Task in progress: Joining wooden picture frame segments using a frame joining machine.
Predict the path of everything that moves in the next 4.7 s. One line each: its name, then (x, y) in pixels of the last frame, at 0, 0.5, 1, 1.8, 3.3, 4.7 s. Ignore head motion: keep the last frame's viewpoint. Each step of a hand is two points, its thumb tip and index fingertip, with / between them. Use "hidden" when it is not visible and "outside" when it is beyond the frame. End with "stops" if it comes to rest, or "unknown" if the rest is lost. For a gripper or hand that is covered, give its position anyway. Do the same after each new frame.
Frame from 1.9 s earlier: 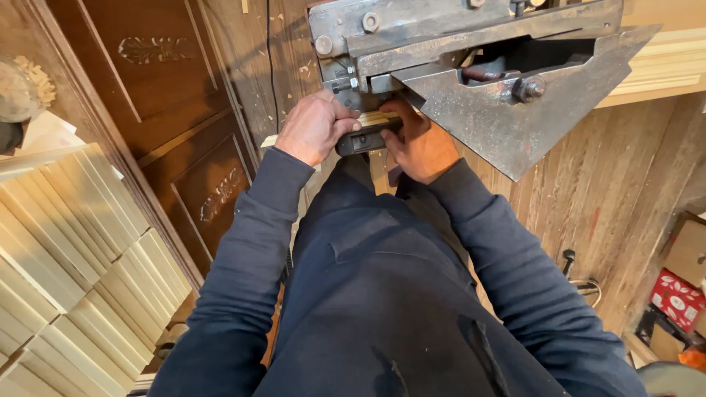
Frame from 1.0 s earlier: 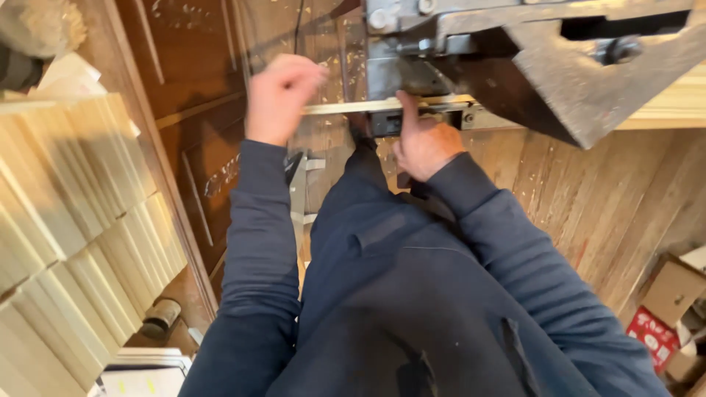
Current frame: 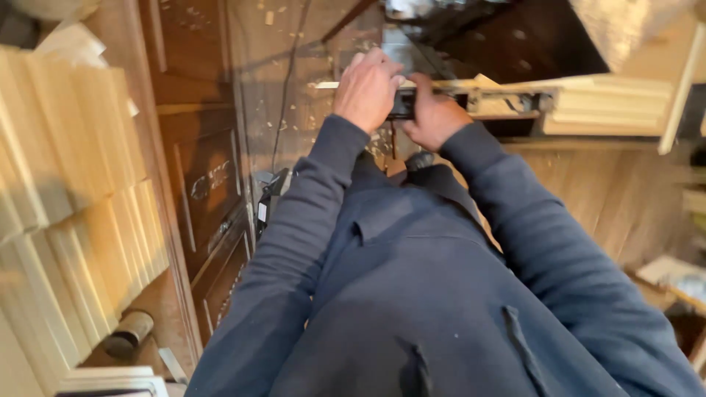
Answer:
thin pale wooden frame strip: (447, 85) (452, 84) (452, 96) (428, 91) (425, 92) (433, 87)
left hand: (396, 74)/(398, 68) (408, 84)/(399, 84) (444, 75)/(438, 74) (352, 134)/(351, 134) (380, 90)/(380, 87) (383, 86)/(382, 83)
right hand: (406, 122)/(416, 74) (415, 132)/(428, 78) (637, 122)/(654, 117) (671, 128)/(691, 119) outside (574, 86)/(581, 62)

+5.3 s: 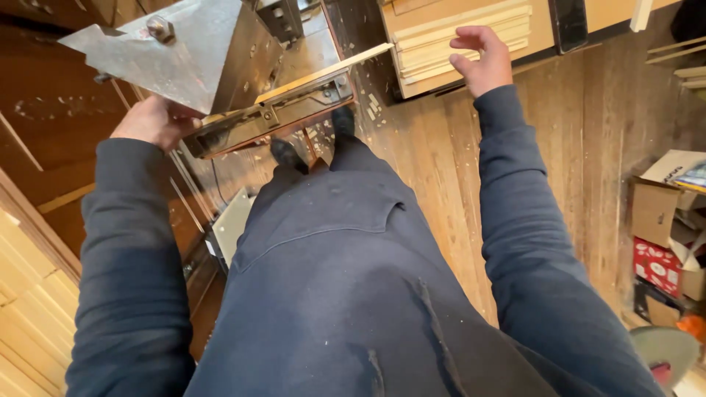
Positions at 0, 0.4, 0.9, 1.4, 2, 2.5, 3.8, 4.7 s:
thin pale wooden frame strip: (263, 99) (268, 95) (247, 116) (231, 126) (284, 105) (253, 109) (255, 118) (257, 118)
flat pale wooden slat: hidden hidden (531, 25) (536, 18) (549, 12) stops
left hand: (197, 124)/(194, 112) (199, 121)/(195, 106) (200, 90)/(208, 75) (223, 108)/(230, 92) (195, 132)/(202, 117) (208, 125)/(209, 121) (225, 126)/(221, 123) (233, 118)/(235, 115)
right hand: (453, 58)/(461, 33) (385, 59)/(370, 41) (527, 104)/(531, 99) (542, 82)/(543, 77) (460, 122)/(458, 122) (297, 155)/(297, 145) (396, 47)/(391, 62) (388, 52)/(378, 74)

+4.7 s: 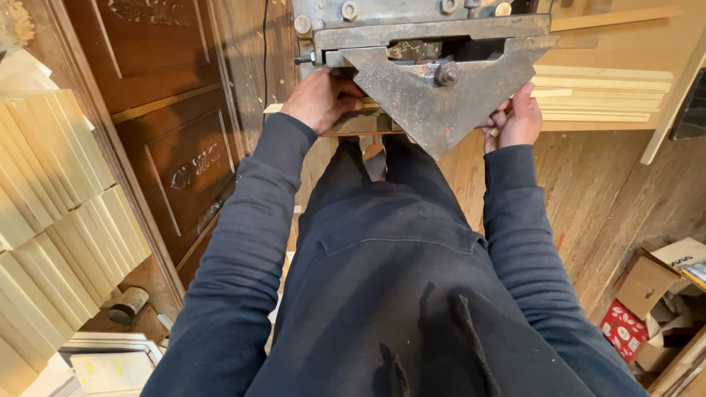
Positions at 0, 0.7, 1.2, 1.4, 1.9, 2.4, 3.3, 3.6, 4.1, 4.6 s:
thin pale wooden frame strip: (375, 106) (417, 102) (422, 101) (423, 102) (422, 104) (422, 104) (406, 88) (415, 84) (422, 84) (422, 85)
left hand: (359, 103)/(358, 98) (356, 102)/(354, 80) (357, 104)/(357, 86) (357, 105)/(356, 84) (355, 106)/(355, 87) (352, 105)/(351, 91) (361, 87)/(362, 88) (363, 76)/(366, 77) (379, 88)/(366, 79) (375, 90)/(365, 86)
right hand: (535, 83)/(511, 100) (549, 87)/(522, 96) (524, 139)/(520, 133) (525, 103)/(504, 107) (518, 94)/(510, 105) (508, 101)/(513, 105) (527, 84)/(518, 95) (532, 69)/(519, 91) (536, 66)/(523, 91) (536, 67)/(525, 89)

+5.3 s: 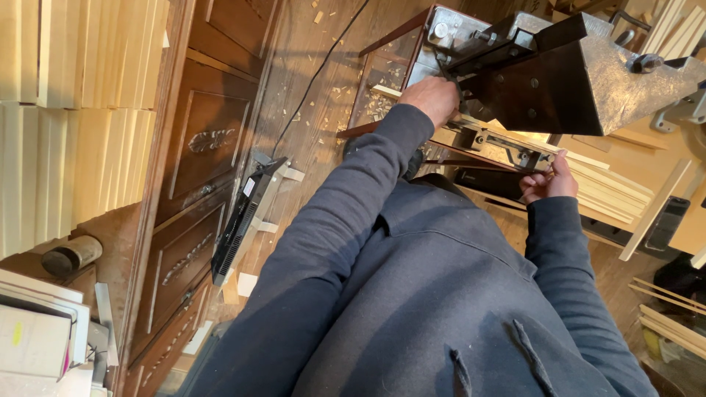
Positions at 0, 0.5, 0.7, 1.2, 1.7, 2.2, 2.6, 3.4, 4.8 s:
thin pale wooden frame strip: (483, 127) (485, 128) (484, 127) (482, 126) (481, 129) (466, 138) (455, 134) (483, 146) (493, 141)
left hand: (454, 114)/(450, 111) (454, 112)/(450, 112) (451, 109)/(450, 111) (444, 107)/(449, 109) (452, 112)/(446, 114) (444, 120)/(443, 121) (441, 125)/(441, 122) (433, 129)/(430, 121) (438, 119)/(440, 108)
right hand: (568, 150)/(554, 163) (567, 150)/(554, 163) (567, 150)/(553, 162) (566, 149)/(554, 162) (562, 153)/(550, 166) (547, 170)/(541, 178) (543, 166)/(545, 165) (543, 168)/(543, 166) (521, 151)/(525, 139)

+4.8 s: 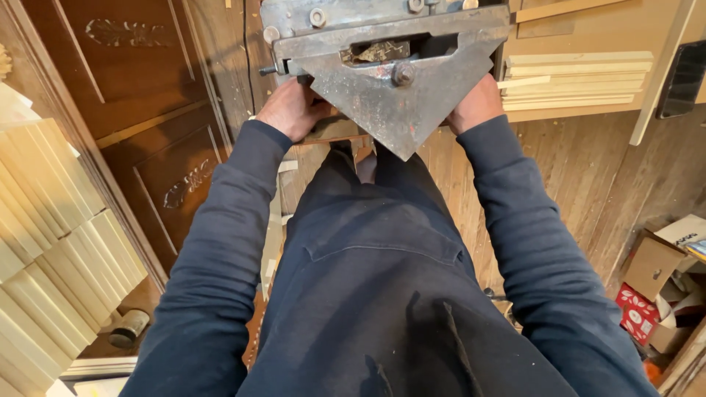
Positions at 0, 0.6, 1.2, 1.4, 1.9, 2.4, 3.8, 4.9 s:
thin pale wooden frame strip: (403, 98) (398, 99) (396, 101) (395, 100) (394, 101) (350, 109) (381, 92) (381, 96)
right hand: (441, 91)/(440, 76) (437, 97)/(433, 82) (408, 99)/(409, 82) (412, 100)/(412, 85) (409, 102)/(413, 84) (418, 102)/(427, 82) (409, 98)/(413, 81) (411, 99)/(415, 77)

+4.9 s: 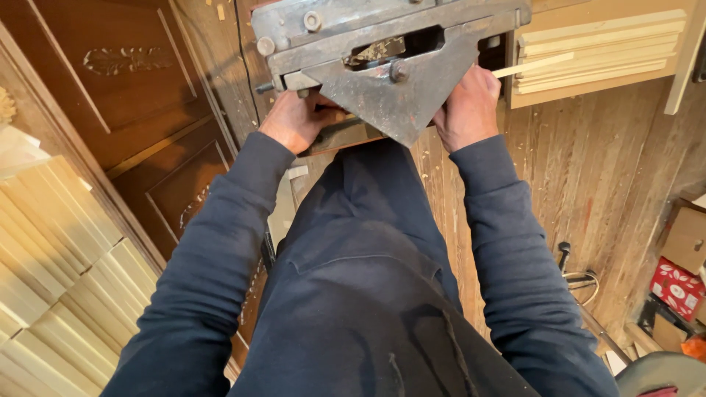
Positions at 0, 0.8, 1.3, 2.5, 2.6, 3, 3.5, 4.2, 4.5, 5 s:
thin pale wooden frame strip: (397, 99) (372, 107) (405, 98) (377, 111) stops

